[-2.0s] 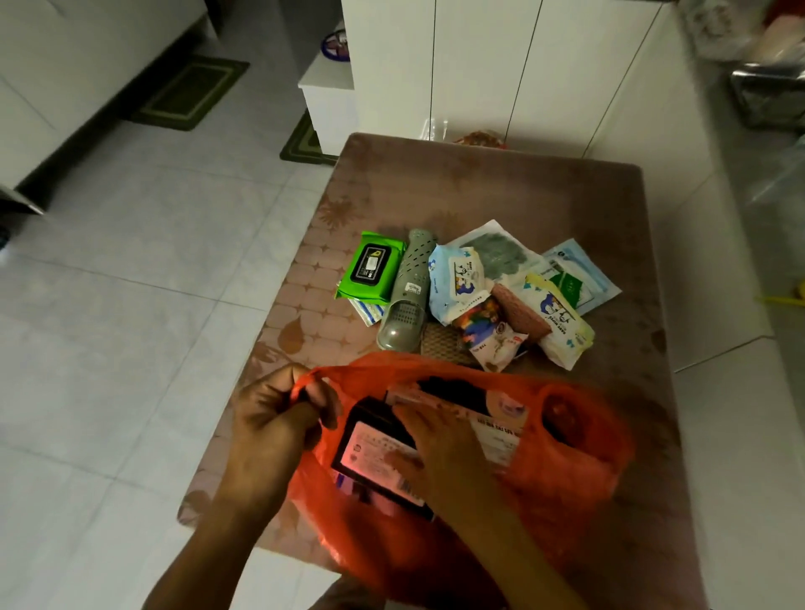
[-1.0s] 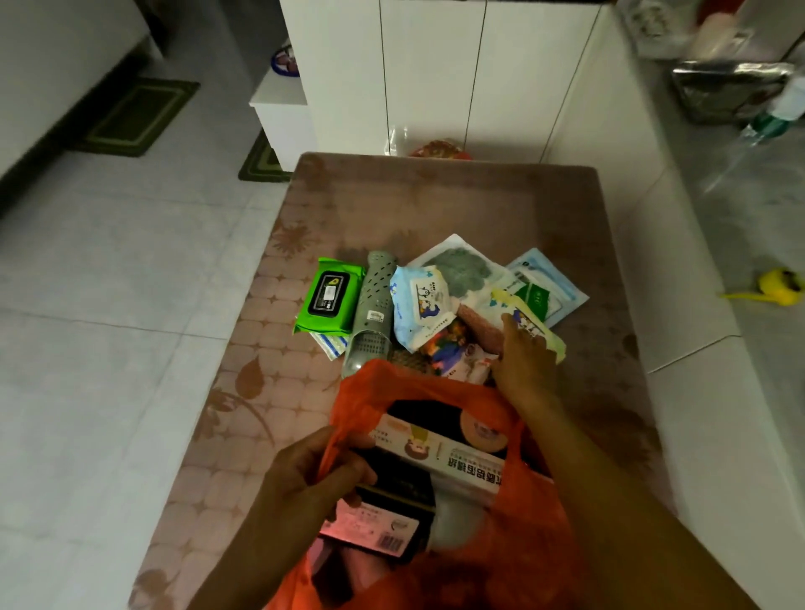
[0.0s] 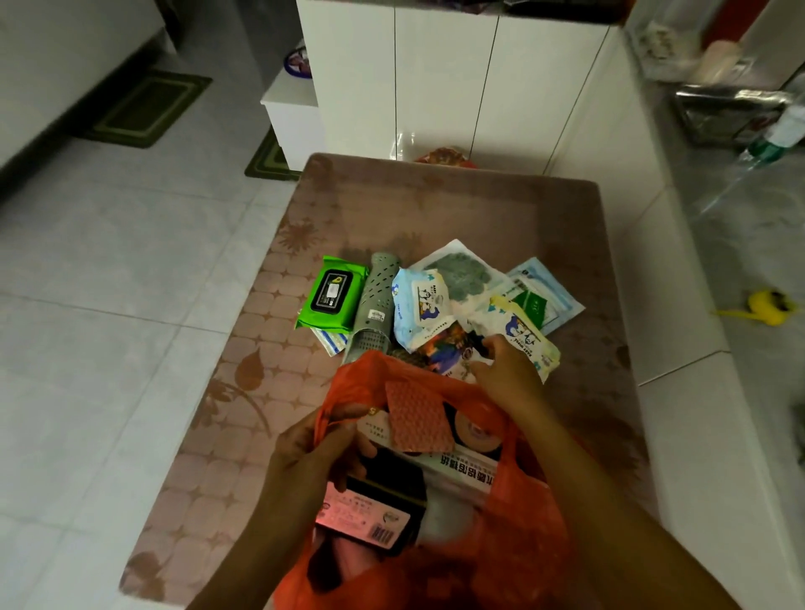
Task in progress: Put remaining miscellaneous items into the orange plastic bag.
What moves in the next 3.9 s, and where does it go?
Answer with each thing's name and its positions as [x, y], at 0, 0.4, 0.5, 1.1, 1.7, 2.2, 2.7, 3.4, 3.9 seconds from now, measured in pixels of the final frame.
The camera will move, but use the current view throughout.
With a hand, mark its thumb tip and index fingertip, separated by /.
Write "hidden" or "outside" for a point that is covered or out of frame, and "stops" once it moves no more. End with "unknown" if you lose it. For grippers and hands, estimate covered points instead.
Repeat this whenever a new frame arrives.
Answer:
orange plastic bag: [428, 497] [415, 475] [419, 484] [427, 526] [430, 534] [444, 527] [471, 530] [443, 489] [435, 485]
white pouch with colorful print: [455, 352] [455, 355] [459, 351] [458, 476] [478, 510] [495, 520] [501, 521] [462, 534] [477, 563]
left hand: [350, 426]/[370, 416] [336, 425]/[360, 417] [338, 422]/[360, 415] [339, 428]/[360, 419] [373, 452]/[357, 427] [473, 572]/[489, 493] [475, 559]/[496, 500] [407, 409]/[407, 355] [349, 408]/[364, 398]
right hand: [473, 362]/[486, 348] [484, 355]/[487, 359] [493, 338]/[495, 344] [502, 434]/[504, 449] [534, 519]/[544, 484] [615, 492]/[595, 491] [693, 522]/[659, 491] [463, 491]/[459, 470] [500, 372]/[527, 323]

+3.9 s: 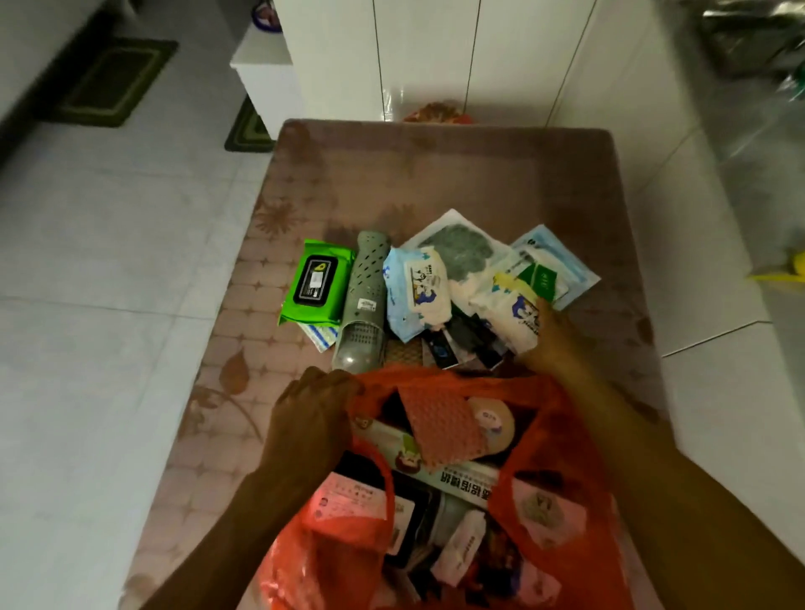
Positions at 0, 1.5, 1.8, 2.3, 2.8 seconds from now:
yellow baby wipes pack: [513, 309] [428, 492] [437, 497] [426, 505] [426, 505]
gray-green perforated holder: [365, 302] [365, 301] [365, 299] [321, 360] [657, 509]
left hand: [337, 423]/[354, 408] [368, 346]/[344, 350] [382, 337]/[356, 349] [264, 513]/[279, 402] outside/[380, 519]
right hand: [508, 358]/[536, 301] [445, 511]/[464, 458] [486, 525]/[492, 485] [439, 511]/[453, 416] [596, 583]/[651, 516]

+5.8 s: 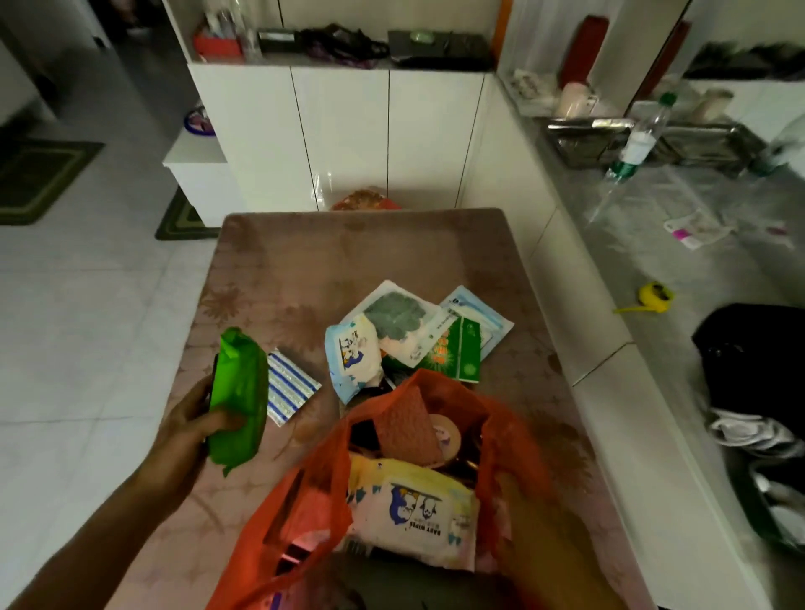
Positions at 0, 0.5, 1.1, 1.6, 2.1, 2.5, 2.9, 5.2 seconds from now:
orange plastic bag: [414, 539] [414, 527] [418, 525] [404, 505] [451, 487] [426, 500] [409, 517] [392, 547]
green wipes pack with black lid: [304, 404] [373, 451] [517, 502] [513, 524] stops
blue baby wipes pack: [353, 356] [353, 356] [353, 356] [353, 356] [354, 338] [380, 358] [475, 465] [447, 477]
blue and white striped sponge: [288, 386] [288, 386] [288, 386] [288, 386] [288, 386] [288, 386] [288, 386] [323, 582]

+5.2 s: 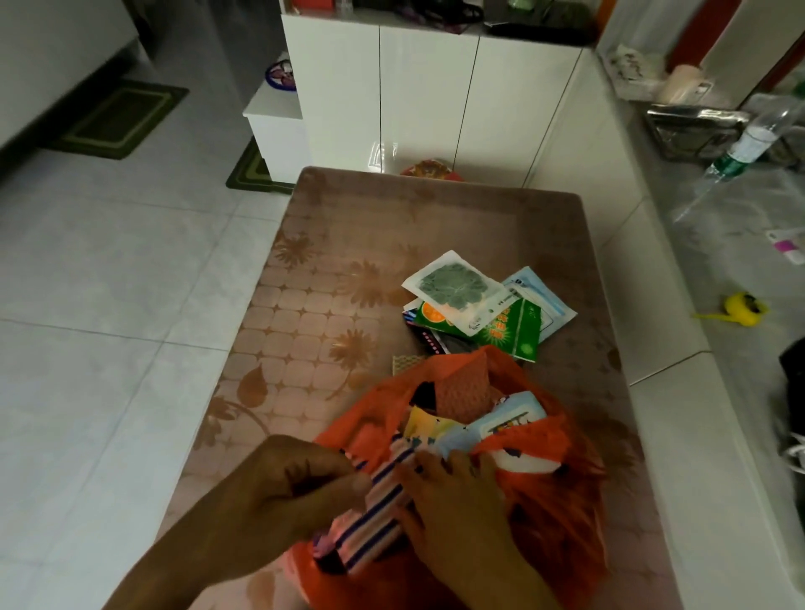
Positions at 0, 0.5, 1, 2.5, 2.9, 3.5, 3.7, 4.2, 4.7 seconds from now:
orange plastic bag: [447, 491] [442, 456] [462, 445] [452, 470] [464, 474] [480, 489] [470, 479] [464, 462] [476, 467]
tan textured sponge: [407, 363] [407, 363] [400, 331] [480, 529] stops
gray textured sponge: hidden hidden [432, 338] [411, 351] [410, 328] [474, 417] [463, 410] stops
right hand: [406, 517]/[415, 490] [523, 391]/[522, 387] [595, 381]/[600, 366] [585, 401]/[585, 392] [632, 411]/[632, 401] [658, 408]/[661, 398] [625, 411]/[637, 393] [481, 366]/[474, 352] [488, 361]/[491, 380]

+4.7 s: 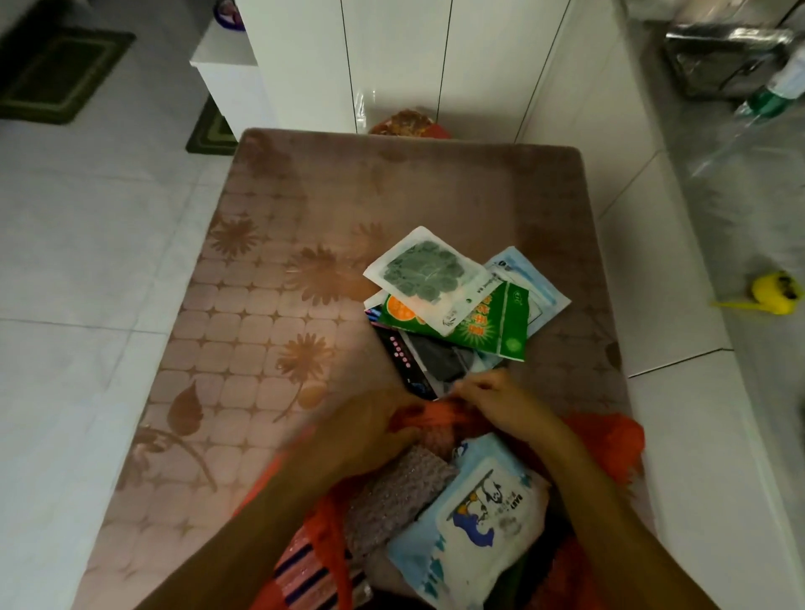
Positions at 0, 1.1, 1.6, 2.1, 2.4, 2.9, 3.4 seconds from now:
orange plastic bag: [440, 516] [412, 546] [405, 594] outside outside [397, 587] [413, 606]
packaged black eye mask: [430, 362] [432, 419] [458, 508] outside outside [316, 604] [316, 604]
light blue disposable glove pack: [528, 289] [526, 374] [398, 451] [398, 451] [398, 451] [466, 356] [510, 332]
left hand: [419, 429]/[428, 401] [297, 444]/[291, 422] [260, 595]/[254, 539] outside [115, 574]/[210, 503] [148, 548]/[225, 480] [131, 562]/[230, 454]
right hand: [457, 380]/[461, 402] [506, 391]/[499, 370] [545, 424]/[555, 381] [447, 501]/[439, 473] [343, 588]/[330, 535] [497, 379]/[517, 353] [540, 368]/[551, 334]

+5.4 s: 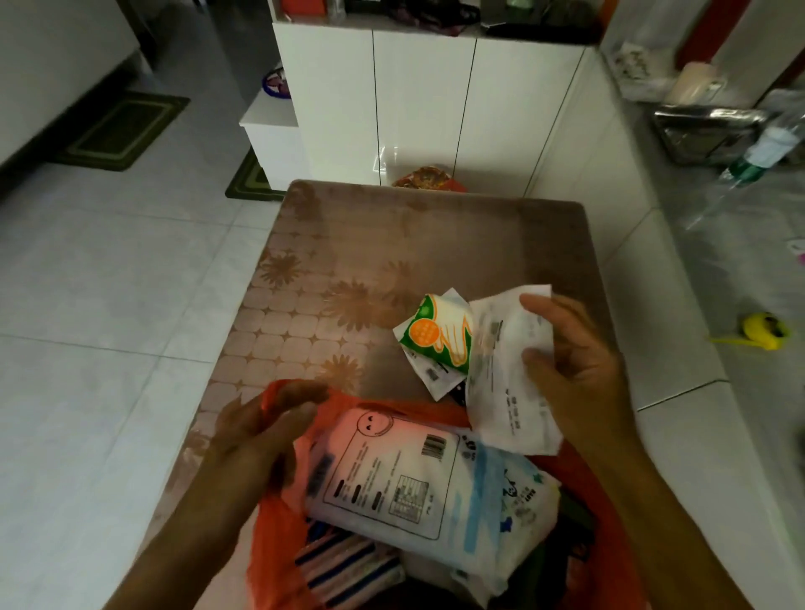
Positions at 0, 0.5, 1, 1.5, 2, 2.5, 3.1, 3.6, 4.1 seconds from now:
orange plastic bag: [434, 509] [437, 571] [452, 571] [448, 534] [462, 512] [435, 538] [431, 589] [445, 577] [440, 507]
white packet with green flower shape: [513, 369] [442, 571] [393, 520] [400, 469] stops
green disposable glove pack: [443, 332] [443, 332] [443, 332] [475, 347] [480, 334] [489, 591] outside [405, 524] [413, 493]
left hand: [303, 399]/[326, 393] [294, 408]/[329, 387] [315, 408]/[350, 387] [326, 403]/[358, 388] [333, 408]/[366, 392] [295, 404]/[324, 379] [304, 425]/[340, 409] [333, 445]/[366, 436] [329, 405]/[355, 412]
right hand: [528, 353]/[525, 306] [525, 530]/[506, 474] [364, 506]/[385, 454] [493, 371]/[487, 376] [498, 397]/[494, 357] [545, 524]/[550, 443] outside/[454, 550] [355, 583]/[358, 500] [447, 396]/[448, 367]

